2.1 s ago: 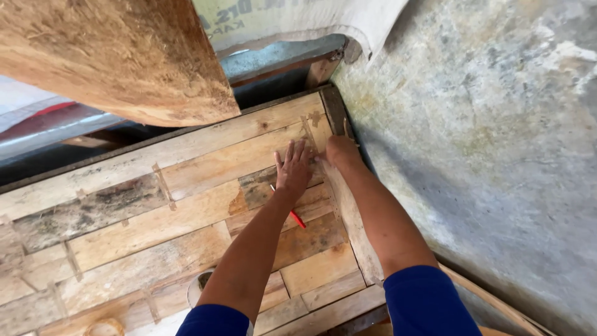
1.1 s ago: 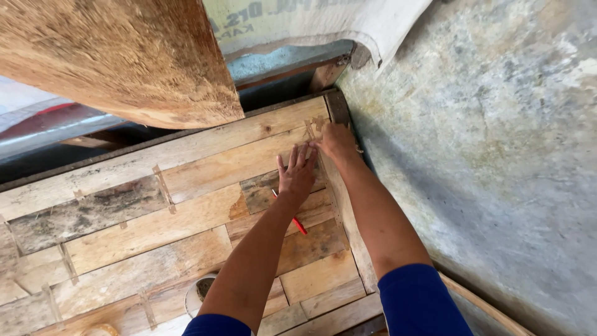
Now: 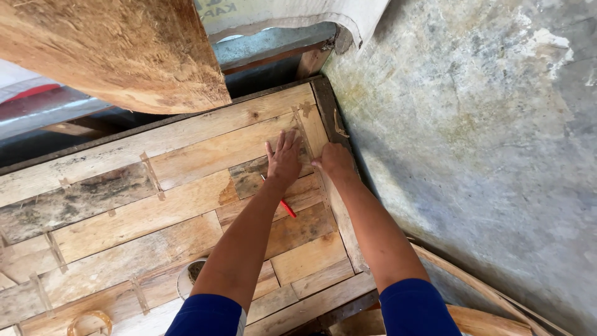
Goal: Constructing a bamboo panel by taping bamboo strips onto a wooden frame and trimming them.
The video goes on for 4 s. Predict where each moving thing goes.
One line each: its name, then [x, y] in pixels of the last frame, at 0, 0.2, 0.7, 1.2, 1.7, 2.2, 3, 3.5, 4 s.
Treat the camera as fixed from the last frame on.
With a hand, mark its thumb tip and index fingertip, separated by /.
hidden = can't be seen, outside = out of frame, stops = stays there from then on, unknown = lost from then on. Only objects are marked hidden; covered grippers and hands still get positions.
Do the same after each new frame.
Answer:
left hand: [299, 165]/[298, 136] [310, 170]/[308, 163] [325, 195]/[312, 189] [310, 191]/[307, 190] [318, 182]/[318, 187] [322, 184]/[325, 187] [325, 188]/[323, 188] [325, 187]/[322, 189] [328, 185]/[324, 185]
right hand: [311, 164]/[326, 158] [311, 166]/[326, 160] [311, 165]/[323, 164] [322, 192]/[328, 179] [319, 188]/[326, 177] [314, 172]/[325, 163] [311, 171]/[323, 162] [310, 171]/[327, 156] [311, 167]/[328, 154]

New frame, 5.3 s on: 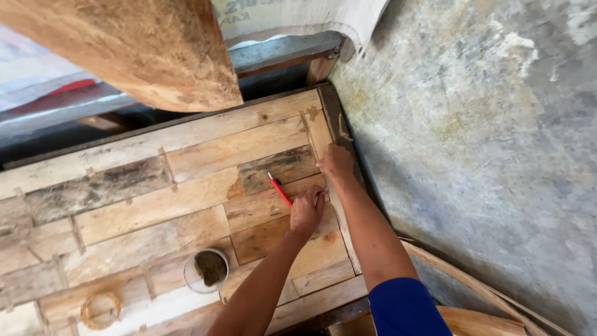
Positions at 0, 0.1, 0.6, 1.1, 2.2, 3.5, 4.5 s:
left hand: [322, 194]/[321, 191] [320, 199]/[317, 198] [272, 226]/[270, 219] [273, 230]/[272, 226] [215, 257]/[217, 252] [300, 208]/[301, 202] [306, 198]/[309, 184]
right hand: [318, 165]/[328, 156] [318, 166]/[326, 161] [332, 179]/[333, 175] [321, 194]/[326, 182] [254, 259]/[251, 246] [330, 188]/[328, 176] [324, 187]/[323, 170]

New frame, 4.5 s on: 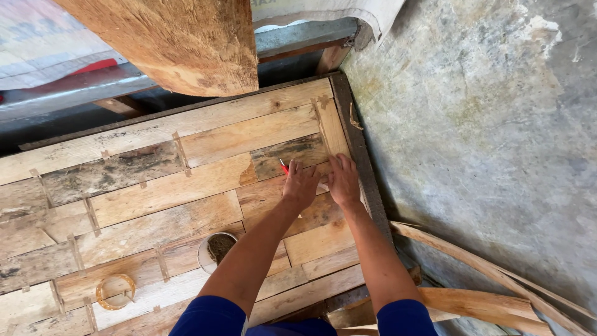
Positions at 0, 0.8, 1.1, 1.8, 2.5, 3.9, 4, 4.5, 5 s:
red utility knife: [285, 169] [285, 169] [295, 177] [329, 186] stops
left hand: [312, 184]/[315, 170] [315, 191]/[318, 175] [314, 218]/[313, 208] [301, 200]/[301, 187] stops
right hand: [332, 173]/[331, 156] [313, 157]/[318, 148] [289, 179]/[298, 167] [330, 181]/[338, 180] [328, 180]/[333, 180] [328, 178]/[333, 178] [328, 178]/[333, 178] [325, 181]/[332, 177] [325, 178]/[329, 166]

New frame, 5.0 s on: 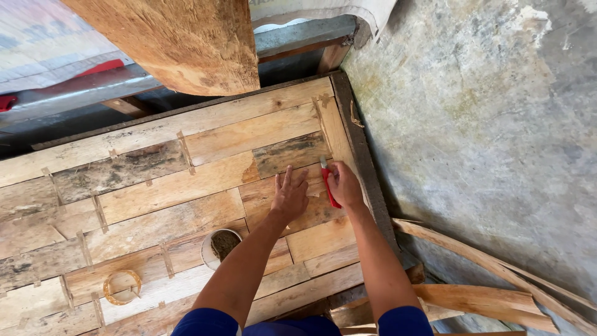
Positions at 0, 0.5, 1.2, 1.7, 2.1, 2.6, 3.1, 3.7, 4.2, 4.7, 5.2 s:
red utility knife: [329, 183] [333, 184] [333, 184] [333, 184] [333, 184] [333, 184] [333, 184] [333, 184] [332, 182] [288, 183] [206, 191]
strip of brown paper tape: [313, 196] hidden hidden hidden hidden hidden hidden hidden [291, 228] [244, 227] [203, 219]
left hand: [307, 199]/[305, 183] [307, 199]/[305, 183] [308, 198]/[306, 183] [307, 198]/[306, 184] [308, 198]/[306, 184] [308, 198]/[307, 184] [308, 198]/[307, 183] [308, 197]/[306, 183] [302, 192]/[299, 191] [250, 214]/[253, 210] [203, 222]/[205, 222]
right hand: [329, 175]/[333, 164] [338, 170]/[332, 154] [342, 171]/[332, 151] [342, 164]/[334, 143] [340, 156]/[334, 154] [337, 145]/[341, 145] [332, 151]/[343, 144] [336, 150]/[344, 143] [324, 187]/[339, 177] [281, 192]/[292, 182] [204, 205]/[209, 194]

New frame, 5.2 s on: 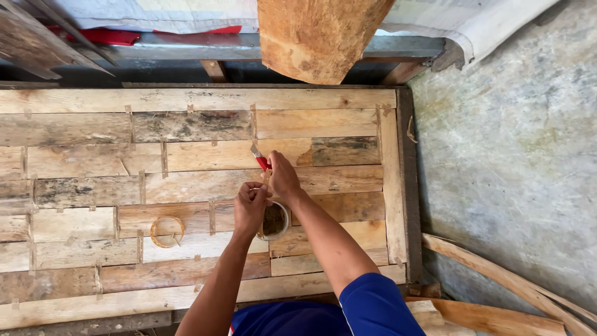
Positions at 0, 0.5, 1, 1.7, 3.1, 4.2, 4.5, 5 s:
strip of brown paper tape: [264, 183] [270, 181] [279, 206] [275, 220] [266, 215] [288, 226] [298, 230] [300, 227]
left hand: [264, 185]/[263, 187] [265, 187]/[264, 188] [273, 212]/[274, 208] [267, 226]/[265, 223] [261, 227]/[256, 221] [281, 248]/[282, 236] [293, 247]/[295, 235] [299, 251]/[301, 238]
right hand: [263, 172]/[271, 163] [278, 177]/[277, 173] [283, 203]/[285, 205] [283, 210]/[294, 204] [269, 203]/[285, 202] [296, 196]/[298, 201] [305, 210]/[302, 217] [304, 216]/[302, 224]

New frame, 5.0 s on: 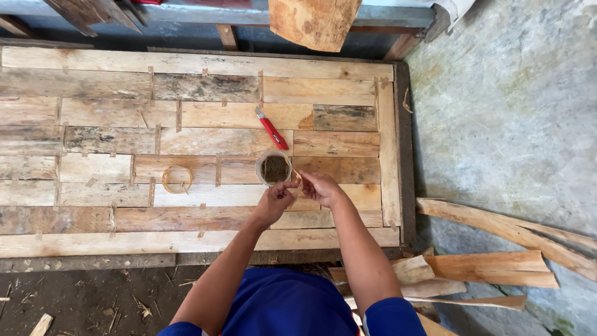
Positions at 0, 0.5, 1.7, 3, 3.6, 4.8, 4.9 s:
strip of brown paper tape: [298, 177] [306, 166] [337, 117] [322, 119] stops
left hand: [295, 196]/[298, 187] [299, 189]/[298, 182] [312, 118]/[315, 103] [308, 117]/[311, 91] [307, 117]/[315, 93] stops
right hand: [302, 170]/[300, 178] [310, 159]/[309, 160] [337, 118]/[336, 120] [324, 111]/[324, 110] [321, 110]/[326, 110] [323, 104]/[329, 108] [323, 98]/[328, 103]

